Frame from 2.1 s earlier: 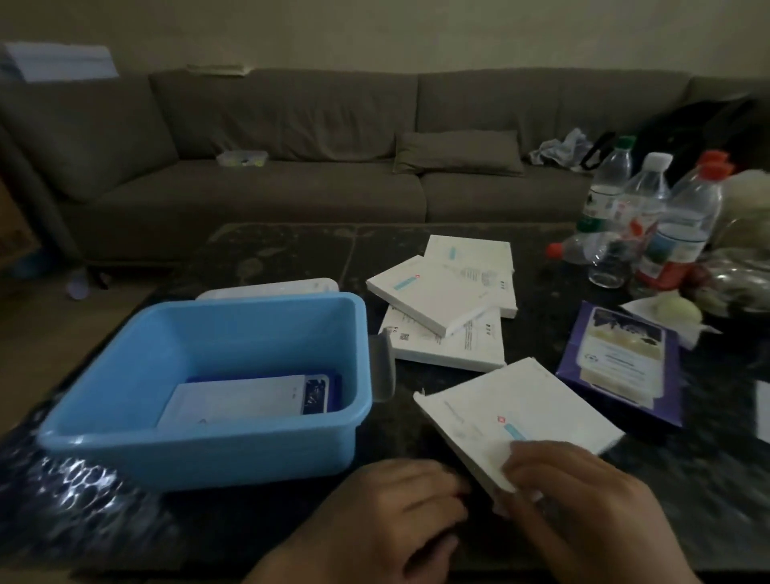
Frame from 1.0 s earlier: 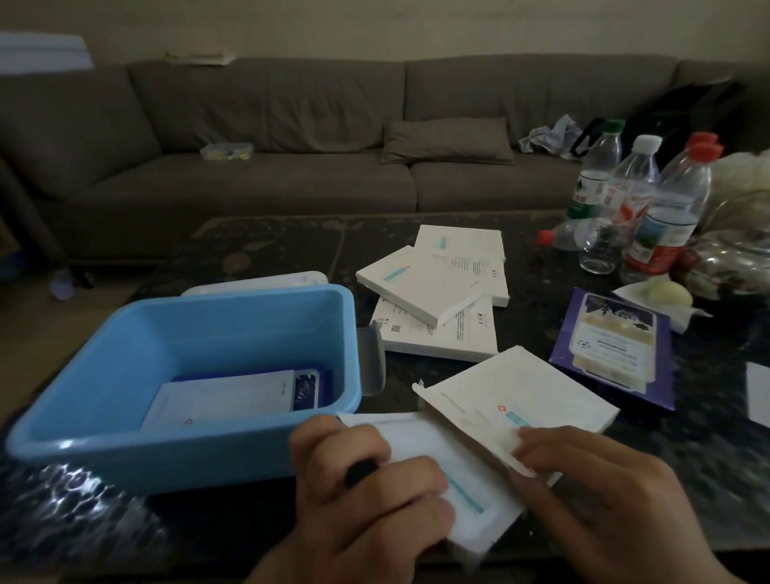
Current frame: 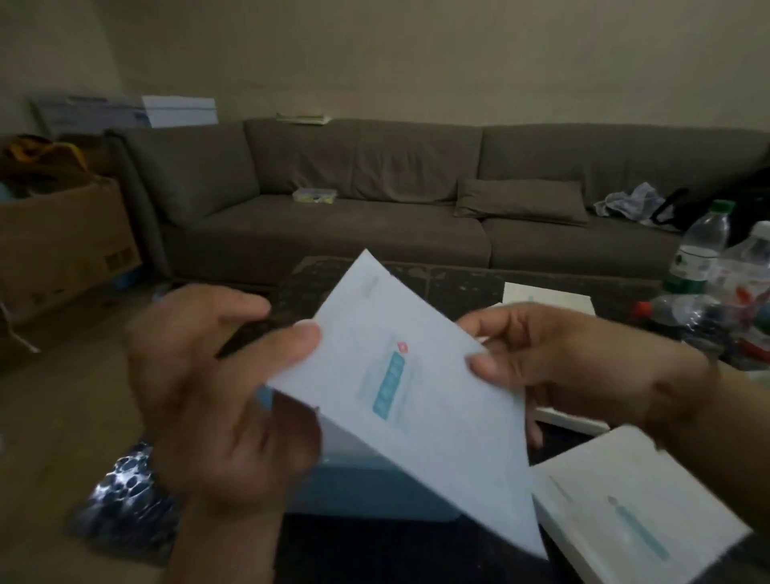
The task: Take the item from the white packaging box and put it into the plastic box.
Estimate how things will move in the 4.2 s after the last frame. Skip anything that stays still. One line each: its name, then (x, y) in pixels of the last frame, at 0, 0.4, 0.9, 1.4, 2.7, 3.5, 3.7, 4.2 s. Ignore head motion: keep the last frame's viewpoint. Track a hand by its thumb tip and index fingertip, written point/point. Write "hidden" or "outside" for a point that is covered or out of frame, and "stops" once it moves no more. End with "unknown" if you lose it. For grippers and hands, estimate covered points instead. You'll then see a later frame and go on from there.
flat white packaging box: (632, 512) (632, 512) (632, 512) (632, 512) (632, 512) (632, 512) (632, 512) (651, 494)
white sachet with teal label: (415, 391) (349, 403) (330, 430) (345, 433) (353, 433) (311, 433) stops
left hand: (337, 351)/(339, 315) (267, 349)/(276, 333) (288, 353)/(297, 334) (297, 356)/(307, 337) (303, 359)/(310, 342) (348, 345)/(353, 332) (486, 403)/(490, 398) (686, 446)/(684, 408)
right hand: (468, 370)/(441, 376) (369, 369)/(357, 366) (344, 457)/(339, 405) (353, 394)/(373, 377) (364, 417)/(402, 395) (389, 364)/(388, 355) (607, 436)/(570, 392) (670, 583)/(648, 556)

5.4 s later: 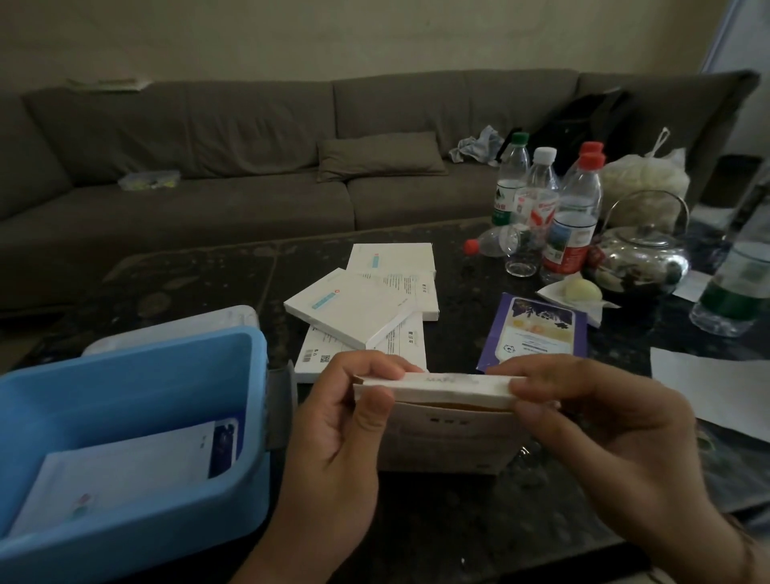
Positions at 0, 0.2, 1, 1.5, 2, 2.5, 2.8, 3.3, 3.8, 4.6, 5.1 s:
flat white packaging box: (443, 421) (443, 420) (442, 413) (435, 412) (451, 392) (530, 345) (535, 347) (532, 352) stops
flat white packaging box: (350, 308) (350, 308) (350, 308) (350, 308) (350, 308) (350, 308) (351, 305) (372, 370) (385, 422) (442, 463) (444, 475)
left hand: (391, 381)/(414, 374) (392, 384)/(408, 374) (398, 371)/(412, 358) (416, 384)/(408, 365) (442, 420)/(373, 330) (427, 370)/(399, 319) (403, 356)/(383, 310) (384, 437)/(390, 407) (433, 578)/(422, 440) (444, 427)/(420, 353) (417, 399)/(403, 388)
right hand: (530, 404)/(514, 387) (520, 408)/(513, 396) (459, 380)/(452, 366) (458, 423)/(450, 406) (468, 432)/(491, 380) (554, 344)/(574, 338) (547, 333)/(564, 316) (402, 428)/(388, 439) (409, 504)/(400, 440) (476, 438)/(481, 381) (483, 474)/(471, 402)

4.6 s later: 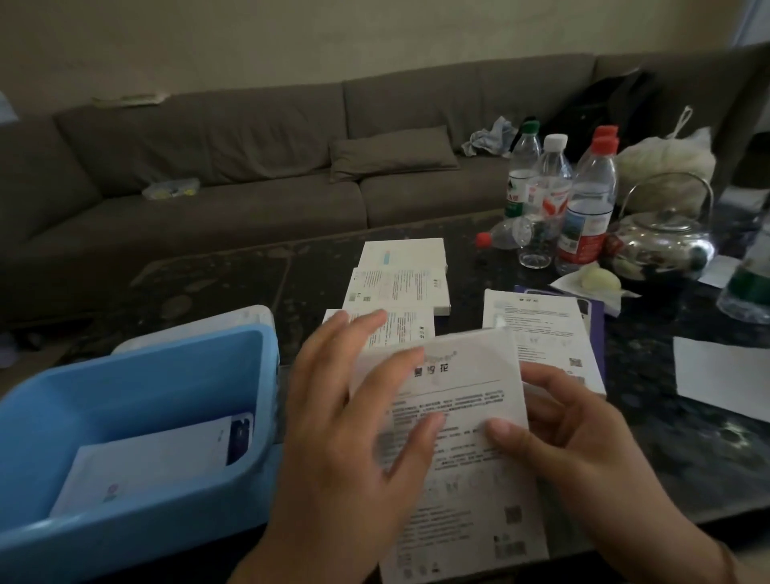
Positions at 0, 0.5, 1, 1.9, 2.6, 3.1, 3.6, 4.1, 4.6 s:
flat white packaging box: (451, 455) (449, 466) (441, 473) (400, 440) (404, 451) (448, 434) (443, 456) hidden hidden
left hand: (445, 416)/(421, 344) (420, 389)/(407, 380) (383, 351)/(387, 388) (374, 310)/(376, 294) (364, 367)/(385, 383) (378, 384)/(429, 375) (375, 436)/(376, 444) unknown
right hand: (480, 428)/(487, 372) (485, 463)/(475, 392) (486, 471)/(475, 398) (449, 374)/(440, 363) (432, 295)/(431, 326) (525, 389)/(496, 344) (431, 497)/(460, 523) unknown

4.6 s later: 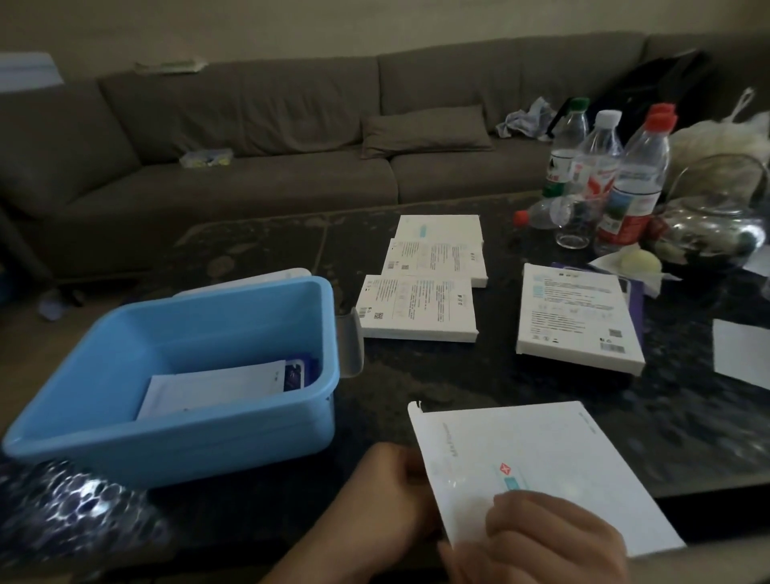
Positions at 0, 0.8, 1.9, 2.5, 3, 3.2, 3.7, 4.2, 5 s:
flat white packaging box: hidden (549, 446) (489, 435) (489, 435) (489, 435) (489, 435) (489, 435) (489, 435) (531, 444)
white sachet with teal label: hidden (355, 441) (181, 379) (181, 391) (224, 387) (224, 387) (270, 393) (237, 398) (203, 391)

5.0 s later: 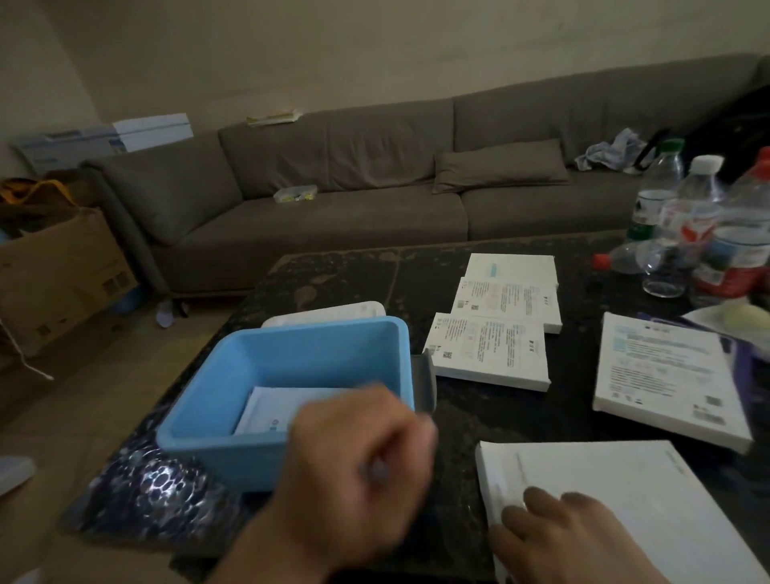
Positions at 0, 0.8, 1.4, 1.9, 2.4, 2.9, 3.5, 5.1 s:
flat white packaging box: (608, 512) (626, 498) (621, 499) (609, 489) (430, 454) stops
white sachet with teal label: hidden hidden hidden (455, 483) (349, 407) (291, 379) (275, 413) (296, 413)
left hand: (437, 401)/(413, 449) (533, 479)/(538, 494) (537, 481)/(550, 481) (435, 461)/(470, 443) (282, 391)/(329, 379) (193, 349)/(199, 344) (176, 358)/(192, 358) (175, 343)/(188, 348)
right hand: (489, 572)/(466, 513) (529, 491)/(571, 551) (531, 497)/(571, 548) (510, 501)/(557, 542) (401, 368)/(385, 311) (308, 348)/(295, 343) (284, 437)/(285, 395) (294, 338)/(284, 320)

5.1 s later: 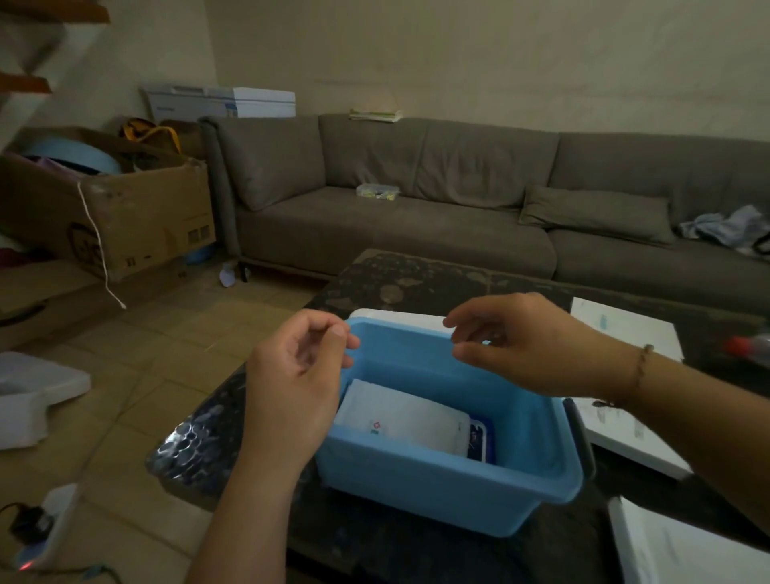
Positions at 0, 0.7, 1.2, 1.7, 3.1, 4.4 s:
flat white packaging box: (686, 548) outside outside outside (683, 582) (683, 582)
white sachet with teal label: hidden hidden hidden hidden (553, 397) (390, 415)

